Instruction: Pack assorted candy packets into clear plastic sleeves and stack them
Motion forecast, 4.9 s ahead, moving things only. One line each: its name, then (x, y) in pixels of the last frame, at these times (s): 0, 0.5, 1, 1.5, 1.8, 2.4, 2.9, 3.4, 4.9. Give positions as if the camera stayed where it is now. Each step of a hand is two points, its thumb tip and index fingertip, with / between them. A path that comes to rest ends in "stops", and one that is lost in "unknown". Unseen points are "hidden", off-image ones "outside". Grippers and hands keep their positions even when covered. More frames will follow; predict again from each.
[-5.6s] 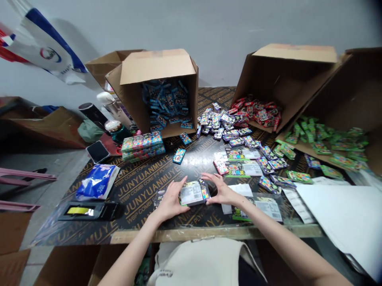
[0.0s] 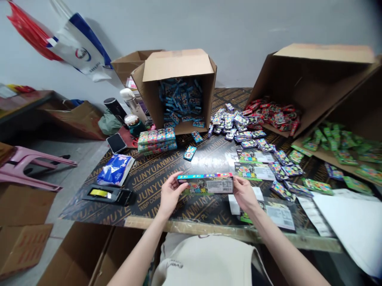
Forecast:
clear sleeve with printed card: (206, 184) (202, 186) (195, 179) (201, 182) (202, 183) (200, 178) (204, 179) (222, 173) (201, 172)
red candy packet: (226, 176) (223, 177) hidden hidden hidden (222, 168) (225, 168) hidden (241, 168)
left hand: (187, 184)/(180, 171) (182, 184)/(174, 175) (173, 177)/(167, 167) (175, 179)/(172, 170) (176, 181)/(170, 173) (172, 179)/(173, 173) (178, 182)/(180, 179) (194, 173)/(193, 171) (179, 171)/(178, 169)
right hand: (233, 178)/(229, 177) (231, 179)/(232, 178) (219, 182)/(217, 179) (226, 178)/(223, 176) (228, 178)/(224, 176) (229, 179)/(229, 174) (232, 178)/(230, 173) (254, 171)/(250, 168) (250, 165)/(249, 159)

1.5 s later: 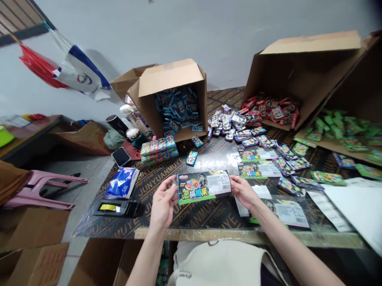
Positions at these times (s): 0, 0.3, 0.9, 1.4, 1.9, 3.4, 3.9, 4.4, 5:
clear sleeve with printed card: (204, 187) (206, 188) (203, 183) (207, 184) (223, 176) (204, 176) (205, 178) (204, 181) (214, 188)
red candy packet: hidden hidden (223, 170) (226, 170) hidden (242, 169) (238, 170) (235, 174) hidden
left hand: (178, 186)/(175, 178) (179, 189)/(172, 181) (176, 186)/(176, 181) (182, 189)/(184, 186) (196, 178)/(195, 177) (182, 178)/(181, 176) (184, 181)/(183, 178) (184, 183)/(183, 180) (183, 188)/(182, 188)
right hand: (229, 180)/(226, 178) (230, 180)/(227, 178) (232, 181)/(231, 176) (235, 179)/(232, 175) (255, 170)/(252, 168) (251, 165)/(249, 158) (245, 167)/(242, 165) (238, 171)/(236, 167) (243, 173)/(245, 164)

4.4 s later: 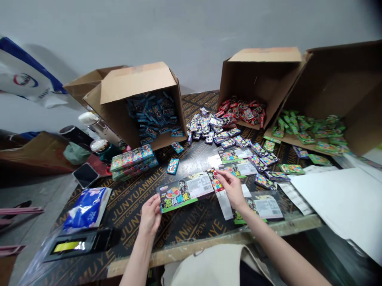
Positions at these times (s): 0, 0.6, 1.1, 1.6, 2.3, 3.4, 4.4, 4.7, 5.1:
clear sleeve with printed card: (186, 191) (196, 199) (216, 180) (167, 221) (167, 221) (201, 213) (206, 213) stops
green candy packet: hidden hidden hidden (211, 186) (205, 197) hidden hidden hidden hidden
left hand: (164, 198)/(163, 195) (163, 205)/(162, 205) (168, 189)/(160, 177) (192, 221)/(187, 195) (188, 229)/(181, 196) (187, 186)/(188, 186) (199, 193)/(200, 192) stops
right hand: (218, 177)/(216, 172) (223, 179)/(224, 168) (234, 173)/(235, 166) (215, 190)/(209, 179) (206, 209)/(200, 187) (202, 179)/(204, 172) (220, 180)/(214, 176) (223, 189)/(223, 188) (222, 192)/(222, 195)

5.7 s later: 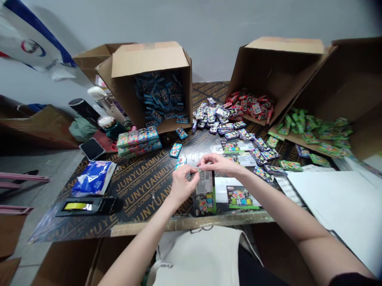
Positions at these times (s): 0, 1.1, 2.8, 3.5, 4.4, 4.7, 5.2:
clear sleeve with printed card: (205, 191) hidden (191, 201) (203, 192) (200, 195) (198, 194) (144, 164)
left hand: (199, 173)/(200, 175) (175, 201)/(175, 181) (195, 185)/(198, 183) (197, 177)/(203, 174) (201, 177)/(198, 178) (197, 187)/(196, 180) (155, 170)/(157, 161)

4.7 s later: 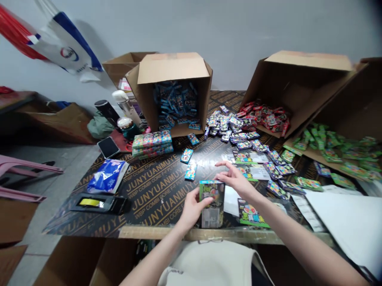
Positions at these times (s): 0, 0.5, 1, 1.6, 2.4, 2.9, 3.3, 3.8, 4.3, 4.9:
clear sleeve with printed card: (211, 204) (155, 166) stops
clear sleeve with printed card: (252, 172) (249, 171) (244, 163) (203, 192) (198, 204) (199, 188) (205, 203) (204, 201) (209, 205) (207, 206)
left hand: (211, 196)/(209, 188) (165, 174)/(167, 165) (201, 182)/(195, 165) (203, 193)/(213, 180) (199, 190)/(201, 196) (194, 188)/(195, 187) (201, 189)/(203, 184) (197, 176)/(202, 179) (202, 190)/(204, 185) (201, 187)/(201, 188)
right hand: (217, 174)/(217, 167) (248, 178)/(239, 165) (239, 167)/(231, 159) (213, 181)/(218, 169) (206, 180)/(202, 177) (204, 200)/(199, 191) (216, 171)/(211, 174) (216, 179)/(211, 178) (218, 185)/(214, 182) (213, 186)/(210, 186)

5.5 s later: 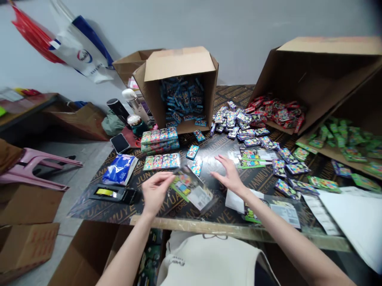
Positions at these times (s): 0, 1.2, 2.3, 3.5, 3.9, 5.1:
blue candy packet: (196, 167) (204, 183) hidden hidden hidden hidden
clear sleeve with printed card: (192, 188) (176, 186) (184, 187) (189, 182) (193, 182) (200, 184)
purple candy packet: hidden hidden (240, 127) (210, 179) hidden hidden
left hand: (172, 179)/(171, 178) (192, 195)/(190, 166) (196, 194)/(197, 169) (192, 193)/(191, 166) (198, 189)/(200, 170) (202, 191)/(202, 176)
right hand: (212, 174)/(214, 159) (210, 195)/(203, 174) (231, 136)/(230, 123) (211, 194)/(208, 166) (242, 137)/(247, 128) (296, 111)/(293, 109)

